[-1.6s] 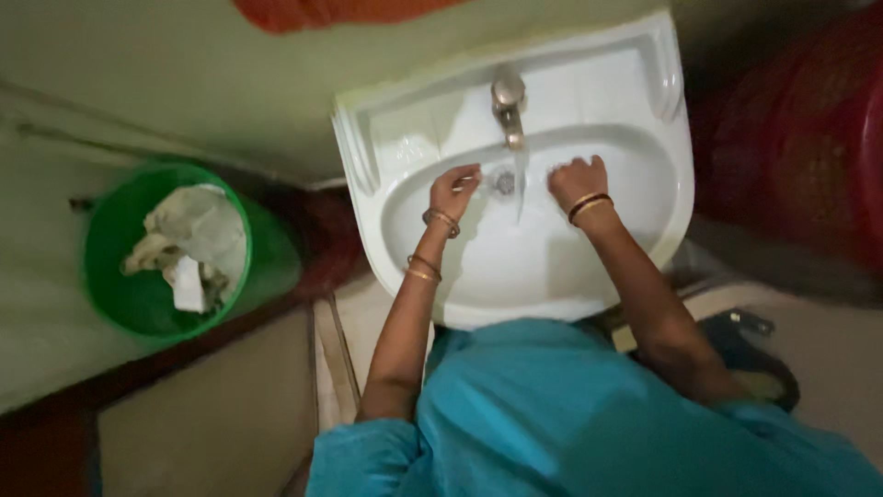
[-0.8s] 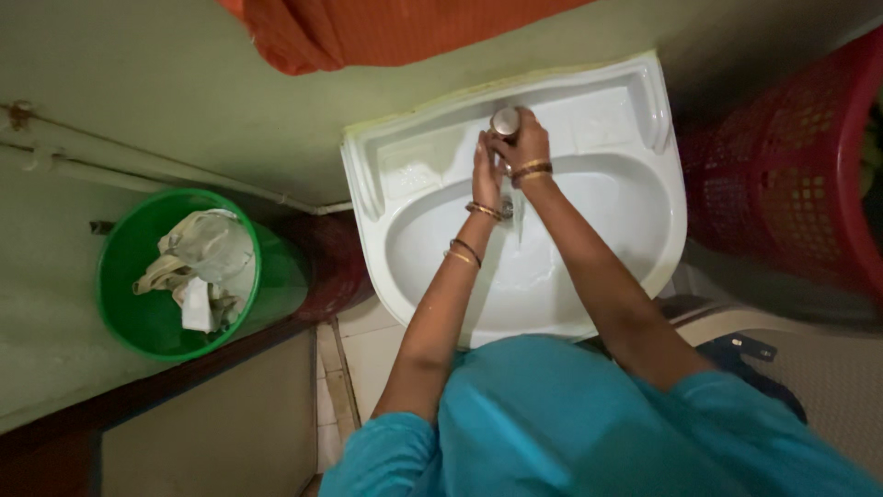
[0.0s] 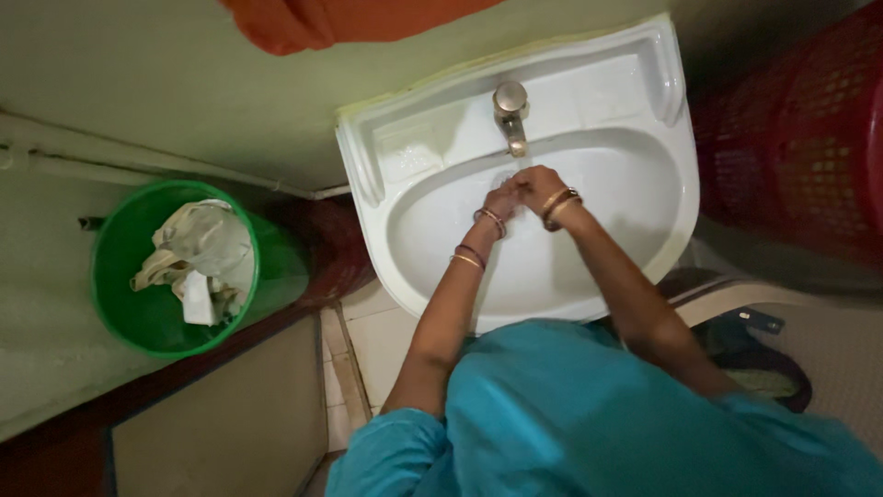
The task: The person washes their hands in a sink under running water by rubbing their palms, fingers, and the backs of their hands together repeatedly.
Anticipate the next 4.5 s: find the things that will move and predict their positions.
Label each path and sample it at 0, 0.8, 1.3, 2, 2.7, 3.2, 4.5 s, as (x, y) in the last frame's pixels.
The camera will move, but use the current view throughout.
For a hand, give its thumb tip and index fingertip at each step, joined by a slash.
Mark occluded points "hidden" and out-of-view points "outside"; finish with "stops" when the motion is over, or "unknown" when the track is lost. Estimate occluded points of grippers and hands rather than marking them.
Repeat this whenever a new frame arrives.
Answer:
left hand: (521, 185)/(525, 185) (490, 121)/(489, 104) (499, 143)/(506, 137) (435, 133)/(434, 121) (468, 188)/(471, 170) (464, 155)/(448, 125) (309, 143)/(313, 140)
right hand: (517, 192)/(518, 190) (496, 112)/(520, 88) (517, 116)/(516, 100) (545, 215)/(552, 202) (554, 230)/(556, 223) (546, 235)/(545, 228) (662, 85)/(664, 89)

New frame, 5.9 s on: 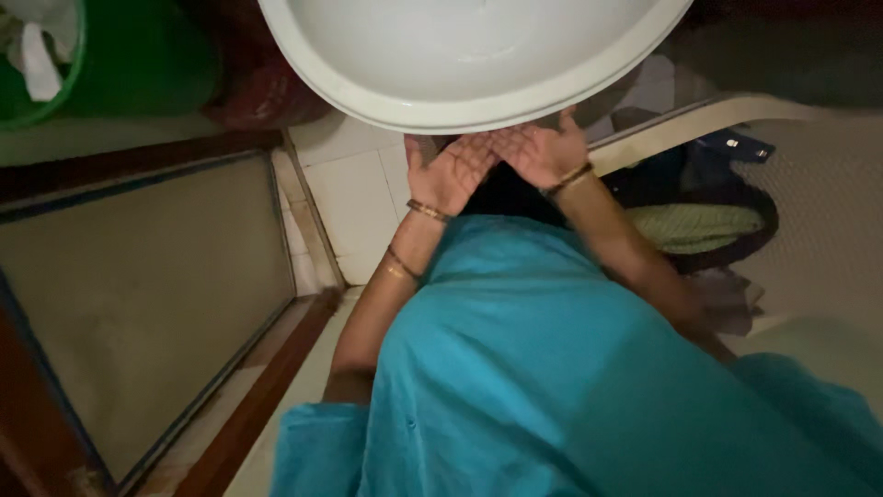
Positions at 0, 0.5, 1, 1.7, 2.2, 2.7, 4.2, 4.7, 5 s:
left hand: (400, 137)/(469, 124) outside outside outside (419, 1)/outside outside outside outside outside
right hand: (571, 98)/(504, 108) outside outside outside outside outside outside outside outside

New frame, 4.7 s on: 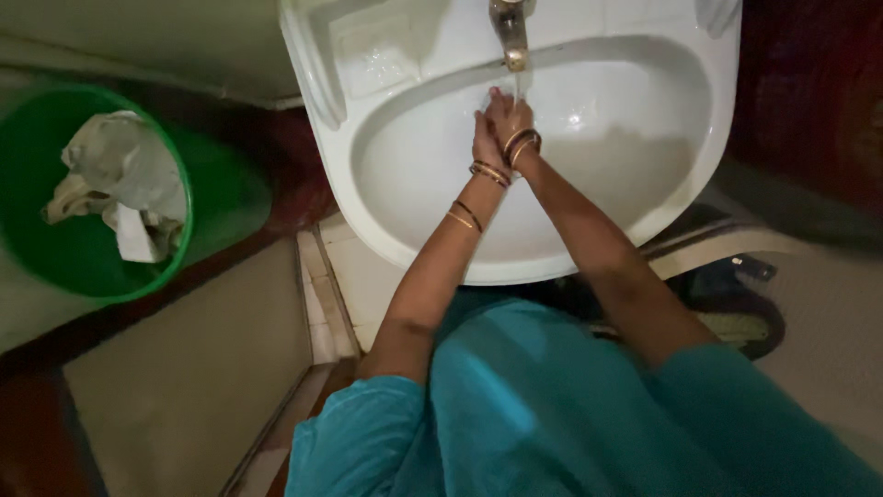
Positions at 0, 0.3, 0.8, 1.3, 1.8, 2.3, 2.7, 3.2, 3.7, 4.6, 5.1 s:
left hand: (477, 113)/(500, 103) (516, 130)/(514, 132) (524, 165)/(518, 140) (350, 177)/(304, 157) (418, 251)/(438, 221) (371, 297)/(417, 265) (368, 243)/(412, 213) (496, 81)/(520, 76) (488, 72)/(512, 69) (375, 167)/(334, 124) (423, 248)/(436, 237)
right hand: (497, 101)/(492, 112) (528, 138)/(537, 138) (530, 170)/(535, 154) (663, 127)/(676, 108) (594, 218)/(565, 202) (516, 275)/(469, 279) (517, 123)/(500, 132) (494, 65)/(503, 78) (489, 98)/(493, 94) (656, 143)/(699, 114) (586, 226)/(553, 205)

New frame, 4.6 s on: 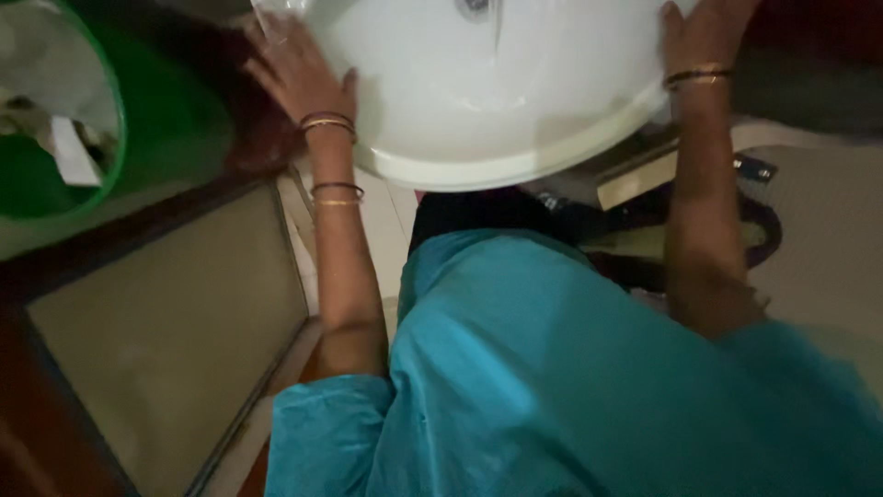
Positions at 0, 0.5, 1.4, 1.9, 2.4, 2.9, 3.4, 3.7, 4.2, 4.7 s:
left hand: (360, 69)/(309, 12) (418, 161)/(431, 154) (403, 139)/(433, 114) (419, 169)/(478, 151) outside outside (451, 137)/(420, 126) (397, 131)/(383, 136) (382, 146)/(368, 135) (338, 137)/(329, 98)
right hand: (670, 24)/outside (594, 125)/(557, 107) (516, 93)/(484, 94) outside (503, 3)/outside outside (558, 99)/(589, 52) (491, 137)/(486, 115) (376, 127)/(362, 114) (417, 59)/(412, 68)

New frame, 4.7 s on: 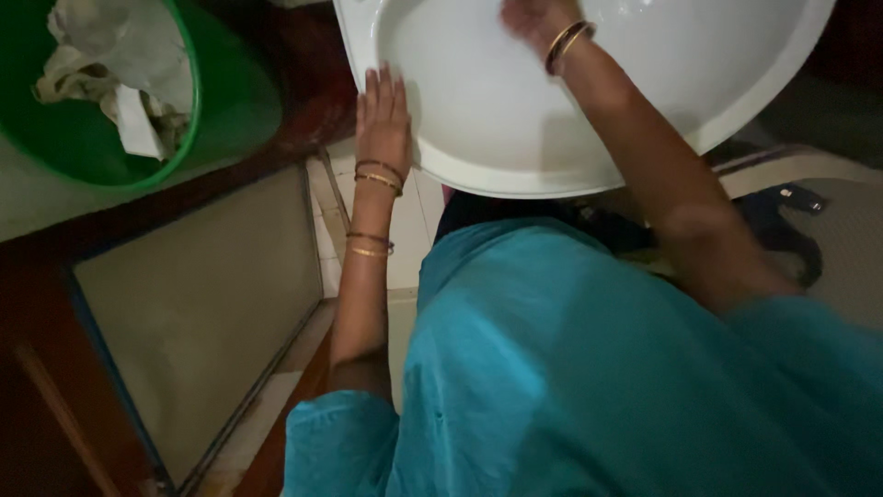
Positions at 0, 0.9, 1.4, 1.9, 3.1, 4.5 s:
left hand: (400, 118)/(398, 76) (424, 89)/(398, 41) (428, 93)/(403, 43) (430, 89)/(407, 40) (430, 90)/(408, 40) outside
right hand: (491, 46)/(482, 55) (417, 138)/(401, 106) (520, 134)/(501, 97) (547, 21)/outside (615, 45)/outside outside

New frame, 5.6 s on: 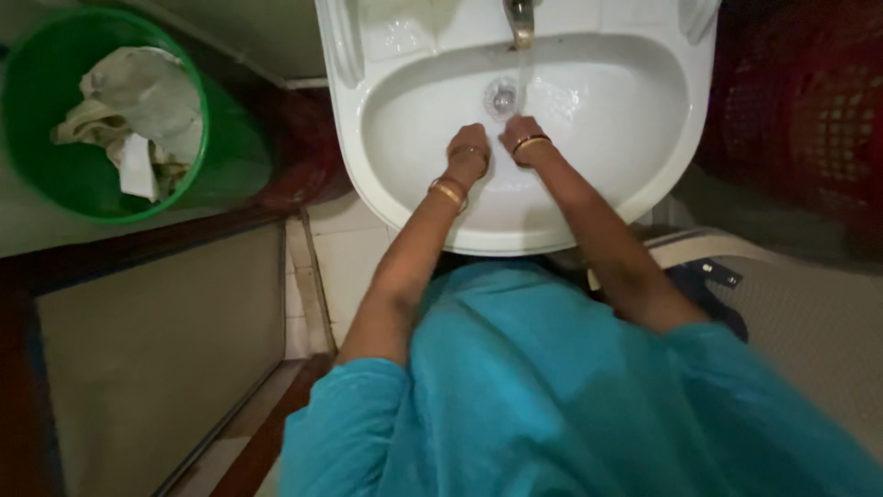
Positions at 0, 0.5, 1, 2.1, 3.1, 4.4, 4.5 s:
left hand: (478, 148)/(480, 145) (461, 125)/(460, 106) (343, 101)/(321, 76) (407, 219)/(440, 210) (540, 94)/(546, 98) (450, 151)/(436, 117) (428, 165)/(411, 113)
right hand: (506, 140)/(516, 136) (562, 131)/(569, 122) (712, 65)/(717, 63) (426, 251)/(396, 270) (549, 100)/(544, 96) (563, 150)/(574, 105) (597, 152)/(607, 97)

